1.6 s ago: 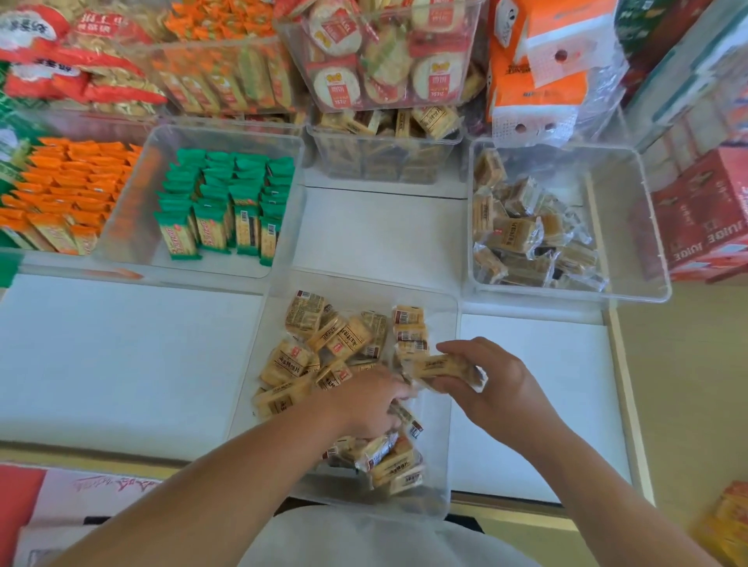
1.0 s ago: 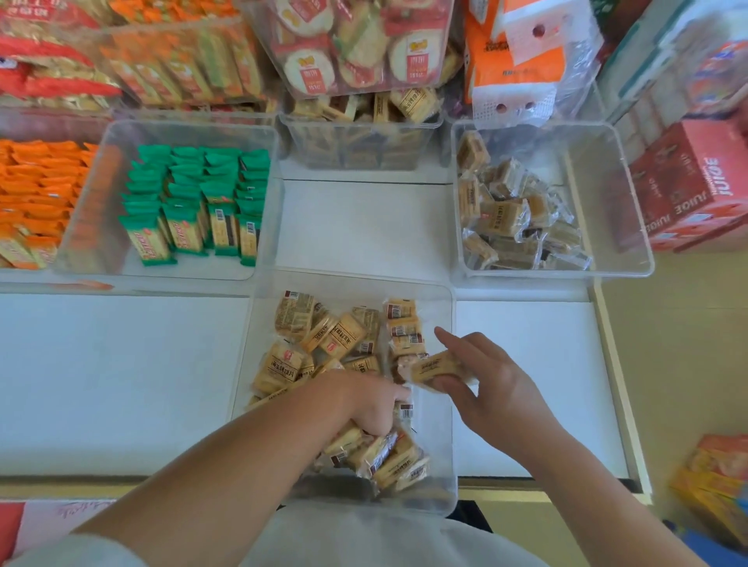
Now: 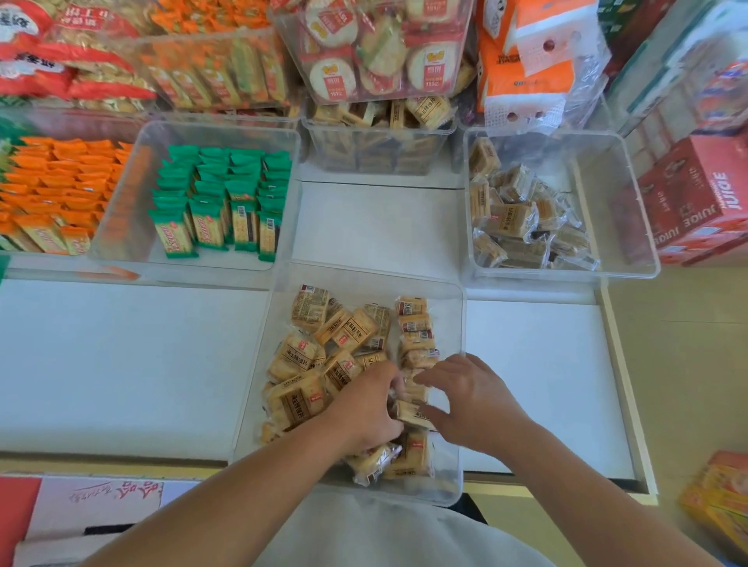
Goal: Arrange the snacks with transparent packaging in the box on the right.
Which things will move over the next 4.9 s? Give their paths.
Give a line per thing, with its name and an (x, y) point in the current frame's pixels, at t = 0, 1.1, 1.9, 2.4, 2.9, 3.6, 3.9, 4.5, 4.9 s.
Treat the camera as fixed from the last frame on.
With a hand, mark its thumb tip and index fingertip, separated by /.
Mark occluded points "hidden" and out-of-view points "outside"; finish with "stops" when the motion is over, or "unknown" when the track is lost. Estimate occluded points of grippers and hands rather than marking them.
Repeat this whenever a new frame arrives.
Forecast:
clear-wrapped tan snack pack: (414, 383) hidden (424, 372) stops
clear-wrapped tan snack pack: (413, 414) (415, 388) stops
clear-wrapped tan snack pack: hidden (411, 382) hidden hidden (411, 407) stops
clear-wrapped tan snack pack: (409, 455) (409, 455) (448, 382) (440, 375) (411, 344) (414, 346) (414, 346) (402, 340) (442, 355)
left hand: (401, 427)/(402, 395) (365, 434)/(378, 400) (406, 421)/(401, 411) (429, 457)/(409, 426) (408, 451)/(397, 437) (405, 466)/(395, 426) (396, 444)/(399, 423) (354, 327)/(365, 322) (394, 302)/(395, 299)
right hand: (426, 417)/(421, 389) (423, 407)/(429, 394) (456, 391)/(466, 373) (453, 389)/(468, 368) (435, 364)/(436, 343) (440, 469)/(433, 462) (407, 443)/(415, 432) (394, 352)/(392, 313) (437, 356)/(439, 321)

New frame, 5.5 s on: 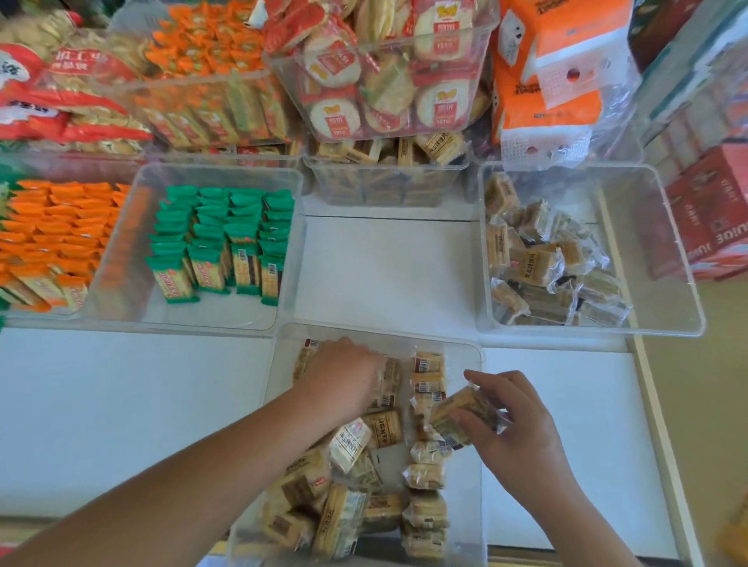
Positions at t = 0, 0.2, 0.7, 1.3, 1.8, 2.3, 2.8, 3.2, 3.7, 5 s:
clear-wrapped tan snack pack: (464, 415) (461, 416) (442, 381) (437, 383) (434, 380) (406, 354) (387, 373) (387, 358) stops
clear-wrapped tan snack pack: (307, 359) (307, 359) (307, 359) (307, 359) (307, 359) (307, 359) (307, 359) (320, 362) (337, 367) (343, 364)
left hand: (361, 380)/(375, 372) (357, 394)/(370, 371) (369, 379)/(381, 350) (383, 398)/(392, 381) (361, 408)/(386, 372) (345, 422)/(380, 390) (369, 417)/(383, 373) (341, 388)/(348, 368) (335, 372)/(332, 363) (323, 404)/(325, 393)
right hand: (456, 418)/(463, 380) (455, 419)/(463, 382) (434, 372)/(445, 344) (438, 366)/(443, 344) (442, 359)/(443, 337) (410, 361)/(412, 329) (406, 374)/(394, 355) (385, 410)/(390, 383) (380, 416)/(384, 382) (362, 375)/(344, 354)

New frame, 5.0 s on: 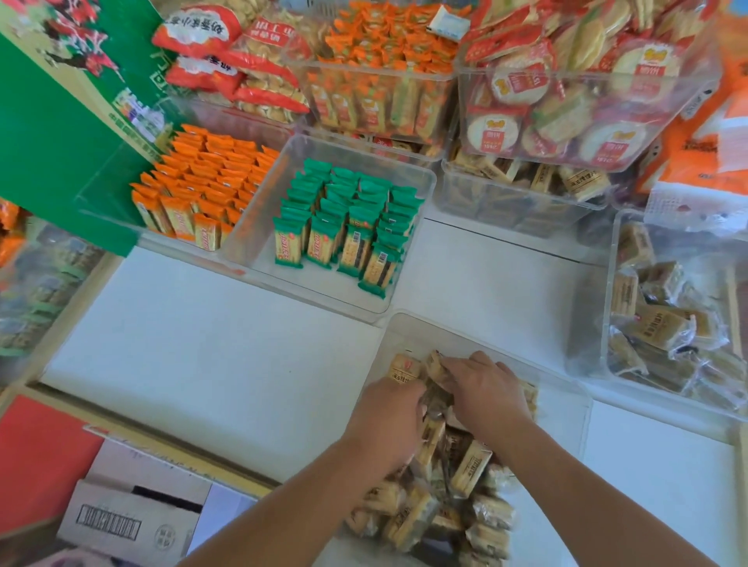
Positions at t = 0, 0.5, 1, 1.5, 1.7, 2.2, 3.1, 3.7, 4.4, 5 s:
clear-wrapped tan snack pack: (404, 371) (410, 370) (406, 378) (402, 385) (402, 385) (402, 385) (388, 381) (396, 364) (415, 349) (415, 349)
clear-wrapped tan snack pack: hidden hidden hidden hidden hidden hidden (387, 435) (387, 435) (403, 434) (417, 432)
left hand: (422, 400)/(421, 390) (441, 383)/(418, 381) (430, 391)/(442, 374) (418, 437)/(421, 412) (418, 458)/(415, 431) (400, 462)/(408, 420) (337, 423)/(359, 411) (340, 421)/(361, 412) (395, 443)/(410, 388) (425, 471)/(420, 420)
right hand: (456, 383)/(440, 358) (462, 390)/(461, 385) (431, 406)/(446, 351) (436, 383)/(455, 385) (432, 410)/(447, 392) (431, 400)/(430, 377) (384, 388)/(389, 361) (417, 362)/(400, 357) (464, 393)/(458, 384) (445, 449)/(425, 407)

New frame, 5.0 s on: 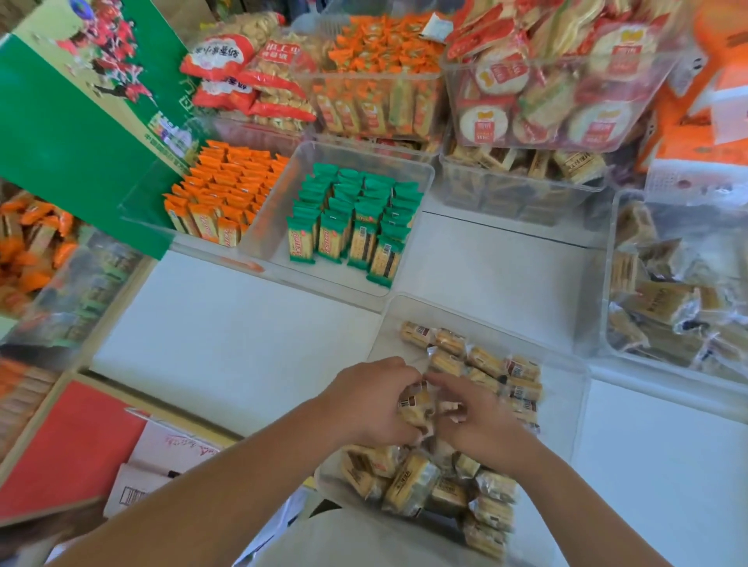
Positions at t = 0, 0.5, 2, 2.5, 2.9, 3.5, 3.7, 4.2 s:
clear-wrapped tan snack pack: (416, 406) (414, 395) (404, 366) stops
clear-wrapped tan snack pack: hidden hidden (467, 405) (435, 376) stops
left hand: (420, 436)/(417, 392) (404, 409)/(419, 346) (433, 439)/(422, 393) (386, 417)/(390, 393) (384, 430)/(386, 422) (397, 399)/(415, 374) (345, 381)/(360, 369) (346, 422)/(361, 410)
right hand: (440, 418)/(421, 379) (399, 412)/(411, 354) (453, 416)/(453, 390) (436, 383)/(436, 354) (443, 389)/(437, 354) (434, 388)/(451, 363) (397, 396)/(405, 387) (401, 423)/(393, 397)

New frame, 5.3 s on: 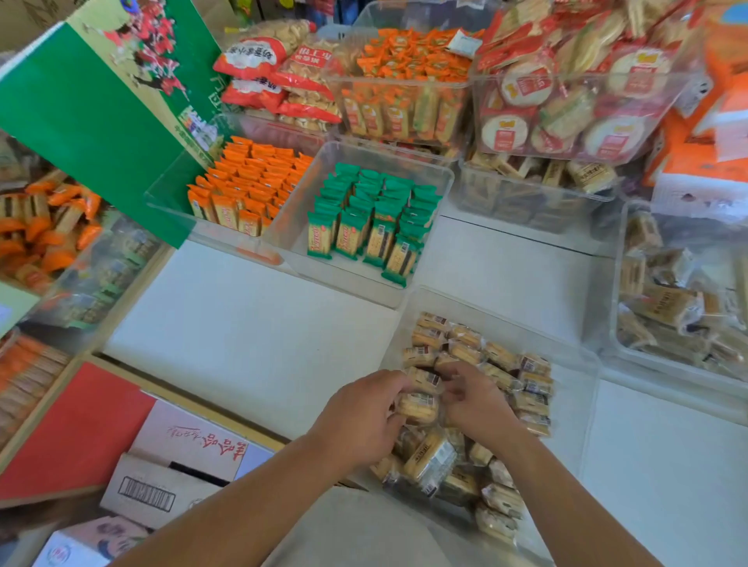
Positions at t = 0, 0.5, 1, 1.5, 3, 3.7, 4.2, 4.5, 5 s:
clear-wrapped tan snack pack: (416, 407) (441, 399) (416, 403) hidden hidden hidden hidden hidden hidden
clear-wrapped tan snack pack: hidden hidden hidden hidden (508, 390) (491, 391) (449, 384) (464, 372) (520, 387)
left hand: (405, 410)/(414, 383) (433, 398)/(445, 383) (371, 400)/(368, 387) (366, 406)/(370, 391) (421, 407)/(441, 383) (386, 400)/(410, 374) (389, 409)/(395, 401) (438, 420)/(438, 426) (469, 408)/(462, 394)
right hand: (446, 400)/(437, 368) (436, 419)/(433, 381) (419, 397)/(429, 384) (386, 382)/(400, 392) (505, 401)/(521, 377) (486, 408)/(496, 378) (444, 403)/(449, 381) (459, 391)/(467, 370) (522, 402)/(541, 381)

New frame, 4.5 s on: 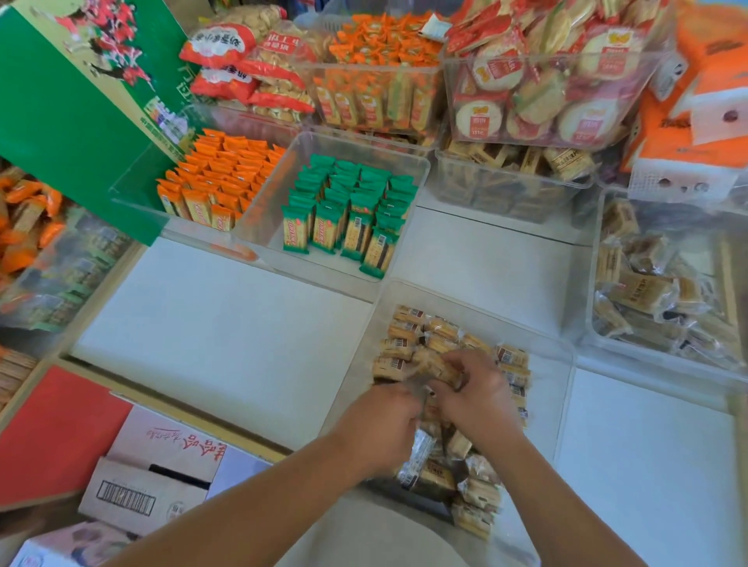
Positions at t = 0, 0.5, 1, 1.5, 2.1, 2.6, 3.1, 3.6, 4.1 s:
clear-wrapped tan snack pack: (437, 366) (491, 380) (502, 385) (477, 383) (480, 375) (499, 387) (504, 388) (495, 380) (460, 391)
clear-wrapped tan snack pack: (465, 434) (465, 434) (465, 434) (465, 434) hidden hidden (458, 433) (436, 410) (434, 425)
left hand: (410, 416)/(411, 422) (444, 402)/(439, 388) (447, 409)/(446, 402) (420, 388)/(426, 369) (467, 428)/(467, 403) (475, 432)/(456, 401) (458, 413)/(452, 414) (414, 397)/(412, 405) (417, 412)/(410, 417)
right hand: (432, 385)/(440, 363) (493, 395)/(511, 373) (499, 405)/(513, 378) (465, 403)/(474, 376) (479, 392)/(486, 366) (494, 410)/(501, 380) (501, 405)/(513, 379) (497, 401)/(491, 371) (454, 417)/(465, 394)

